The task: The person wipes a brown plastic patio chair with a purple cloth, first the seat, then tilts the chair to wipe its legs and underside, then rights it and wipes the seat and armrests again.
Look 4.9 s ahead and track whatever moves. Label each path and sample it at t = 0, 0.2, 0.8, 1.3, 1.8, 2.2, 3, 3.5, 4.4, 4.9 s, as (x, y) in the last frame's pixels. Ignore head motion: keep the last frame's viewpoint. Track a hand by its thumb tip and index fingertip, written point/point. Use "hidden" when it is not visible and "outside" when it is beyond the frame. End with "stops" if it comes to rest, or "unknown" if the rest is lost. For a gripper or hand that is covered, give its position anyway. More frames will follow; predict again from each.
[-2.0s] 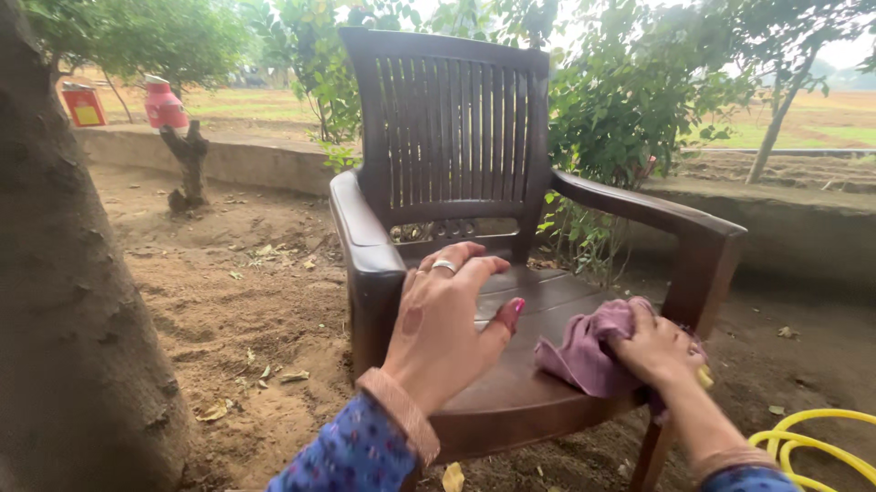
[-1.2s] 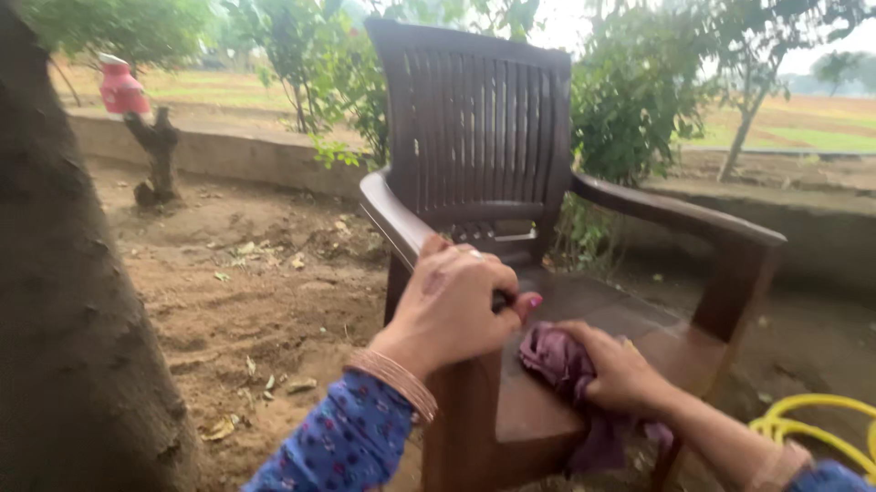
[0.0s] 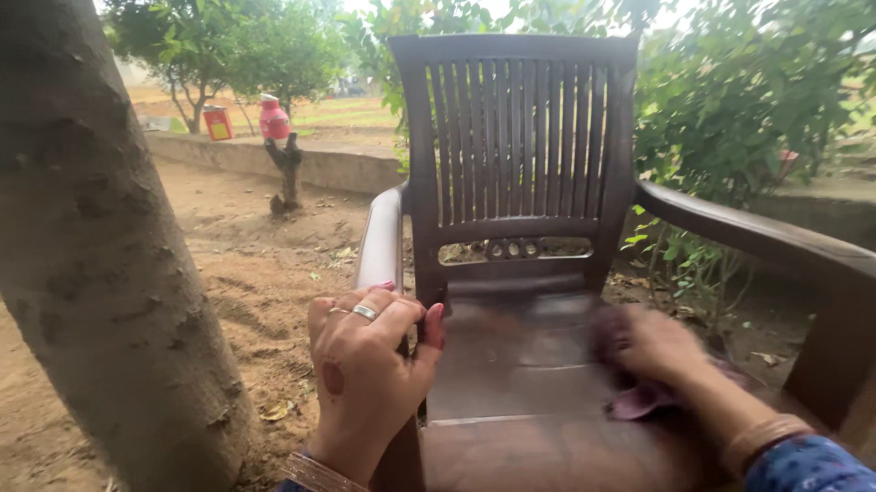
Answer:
purple cloth: (630, 362) (575, 365) (550, 329) (524, 325) (552, 302) (466, 334) (626, 405) outside outside (823, 488)
left hand: (440, 313)/(420, 320) (436, 319)/(412, 331) (431, 339)/(416, 338) (421, 354)/(408, 347) (424, 353)/(414, 346) (434, 343)/(421, 341) (446, 356)/(439, 361) (457, 385)/(448, 386) (548, 457)/(540, 428) outside/(645, 450)
right hand: (623, 351)/(626, 316) (583, 352)/(562, 310) (545, 316)/(532, 288) (516, 316)/(498, 277) (531, 296)/(543, 270) (476, 346)/(439, 296) (621, 403)/(579, 353) outside/(575, 470) outside outside/(849, 470)

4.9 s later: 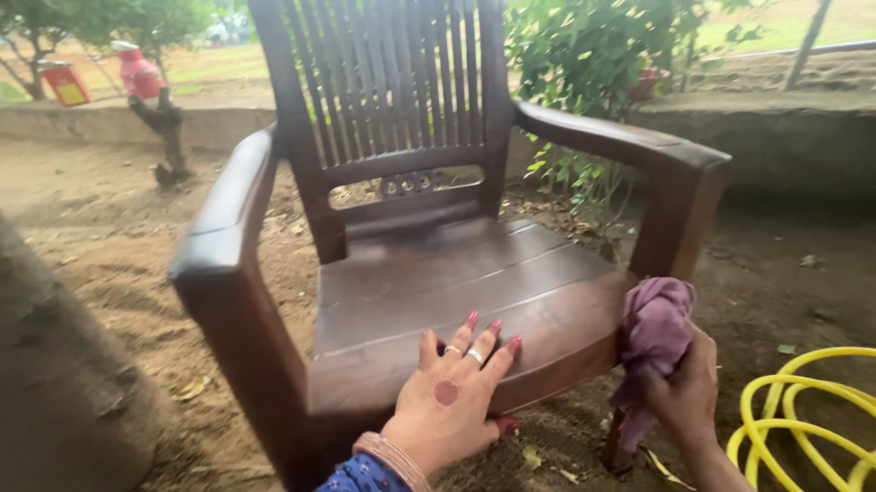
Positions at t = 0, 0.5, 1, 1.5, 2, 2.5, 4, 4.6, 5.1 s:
purple cloth: (654, 339) (672, 358) (675, 368) (735, 202) (724, 178) (668, 414) (644, 436) (697, 325) (620, 291)
left hand: (507, 424)/(509, 335) (575, 398)/(562, 304) (617, 361)/(610, 281) (623, 355)/(612, 279) (623, 358)/(613, 280) (638, 367)/(627, 283) (628, 367)/(624, 287) (634, 363)/(617, 284) (509, 383)/(499, 317)
right hand: (642, 359)/(671, 321) (666, 345)/(696, 319) (679, 327)/(687, 309) (755, 153)/(729, 145) (704, 169)/(740, 121) (675, 347)/(683, 332) (663, 382)/(655, 368) (673, 319)/(705, 301) (642, 316)/(632, 258)

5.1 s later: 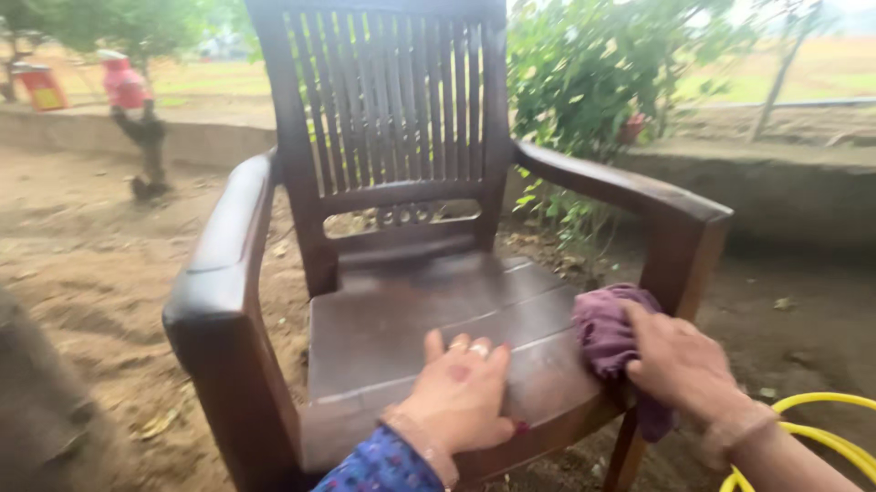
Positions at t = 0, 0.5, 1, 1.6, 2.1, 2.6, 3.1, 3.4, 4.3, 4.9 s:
purple cloth: (616, 335) (605, 330) (555, 308) (576, 322) (491, 359) (470, 336) (382, 332) (466, 326) (411, 298) (532, 274)
left hand: (512, 430)/(500, 359) (503, 431)/(470, 361) (504, 422)/(475, 333) (430, 435)/(417, 389) (418, 411)/(387, 385) (585, 378)/(536, 339) (428, 343)/(418, 316) (513, 369)/(480, 339) (419, 330)/(409, 308) (517, 301)/(541, 280)
right hand: (638, 361)/(627, 303) (631, 352)/(620, 303) (569, 311)/(563, 283) (587, 326)/(575, 291) (511, 306)/(498, 266) (539, 307)/(543, 285) (533, 309)/(537, 291) (534, 307)/(539, 289) (538, 310)/(539, 295) (543, 306)/(545, 293)

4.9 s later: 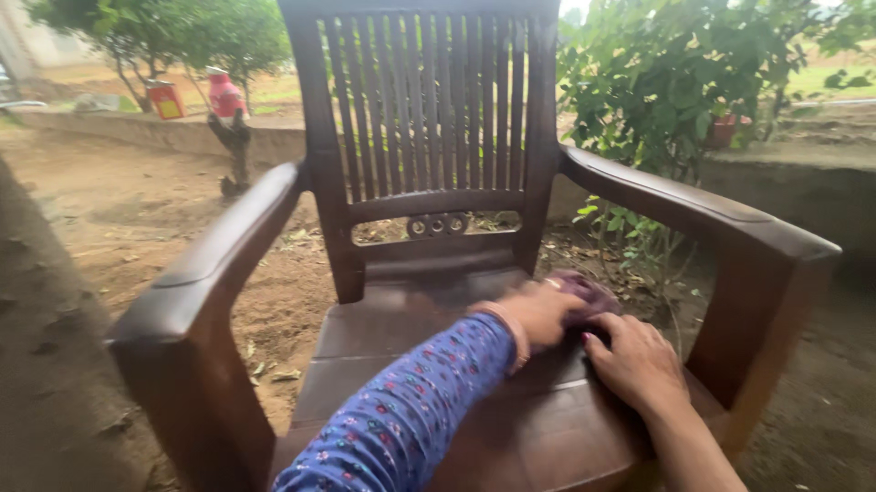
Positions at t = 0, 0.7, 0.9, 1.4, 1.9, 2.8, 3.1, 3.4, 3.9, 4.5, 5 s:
purple cloth: (578, 298) (468, 262) (550, 268) (599, 359) (629, 353) (677, 489) (579, 396) (510, 396) (567, 363) (440, 431) (479, 349)
left hand: (554, 330)/(586, 308) (499, 277)/(488, 255) (541, 301)/(558, 278) (551, 371)/(595, 351) (598, 398)/(655, 362) outside (516, 406)/(567, 354) (440, 405)/(455, 372) (420, 404)/(433, 355) (390, 382)/(413, 341) (323, 364)/(354, 324)
right hand: (587, 338)/(591, 322) (588, 350)/(591, 335) (613, 321)/(615, 295) (693, 298)/(689, 273) (722, 240)/(664, 244) (709, 215)/(681, 220) (558, 307)/(552, 279) (512, 412)/(510, 348) (590, 384)/(578, 326) (419, 436)/(412, 380) (474, 384)/(480, 341)

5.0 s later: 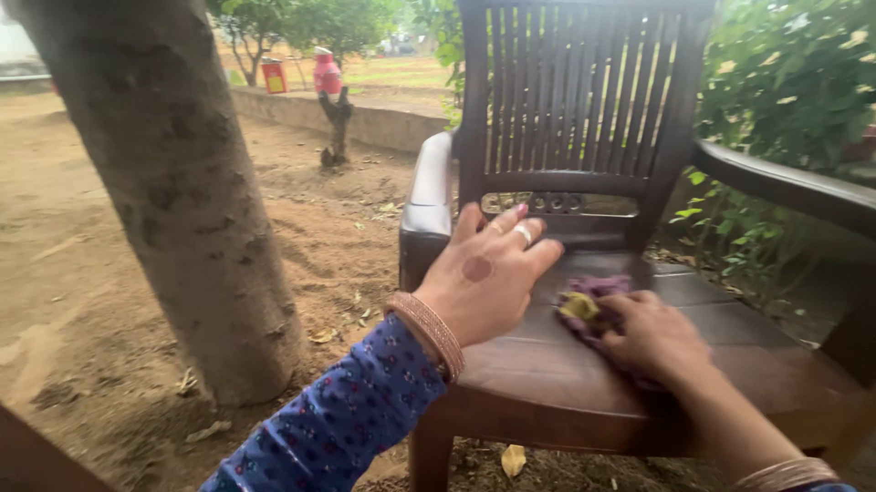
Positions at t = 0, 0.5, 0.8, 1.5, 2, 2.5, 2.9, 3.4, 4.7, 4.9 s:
purple cloth: (597, 312) (508, 356) (484, 334) (475, 349) (509, 330) (571, 330) (523, 345) (595, 353) (684, 327) (684, 327)
left hand: (518, 279)/(543, 254) (485, 233)/(477, 212) (482, 241)/(460, 244) (487, 227)/(462, 236) (484, 270)/(476, 267) (522, 304)/(523, 281) (567, 334)/(575, 291) (632, 411)/(630, 332) (564, 453)/(600, 388) (574, 441)/(609, 407)
right hand: (598, 336)/(603, 303) (540, 402)/(506, 346) (488, 353)/(481, 319) (489, 370)/(477, 329) (521, 354)/(521, 313) (572, 345)/(577, 309) (509, 405)/(517, 359) (632, 412)/(632, 350) (567, 347)/(570, 350) (565, 357)/(565, 364)

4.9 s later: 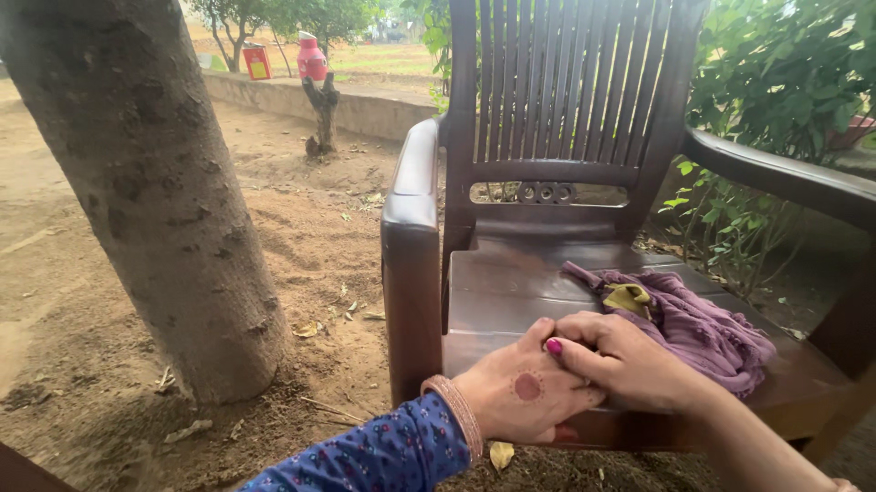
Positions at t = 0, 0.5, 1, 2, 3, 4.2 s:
purple cloth: (677, 323) (677, 323) (579, 314) (597, 305) (595, 316) (559, 232)
left hand: (564, 434)/(600, 399) (564, 425)/(583, 366) (552, 442)/(573, 362) (561, 438)/(573, 359) (559, 434)/(559, 355) (552, 381)/(569, 361)
right hand: (556, 350)/(555, 356) (597, 332)/(584, 303) (578, 334)/(577, 299) (621, 337)/(608, 303) (619, 343)/(592, 310) (553, 249)/(555, 245)

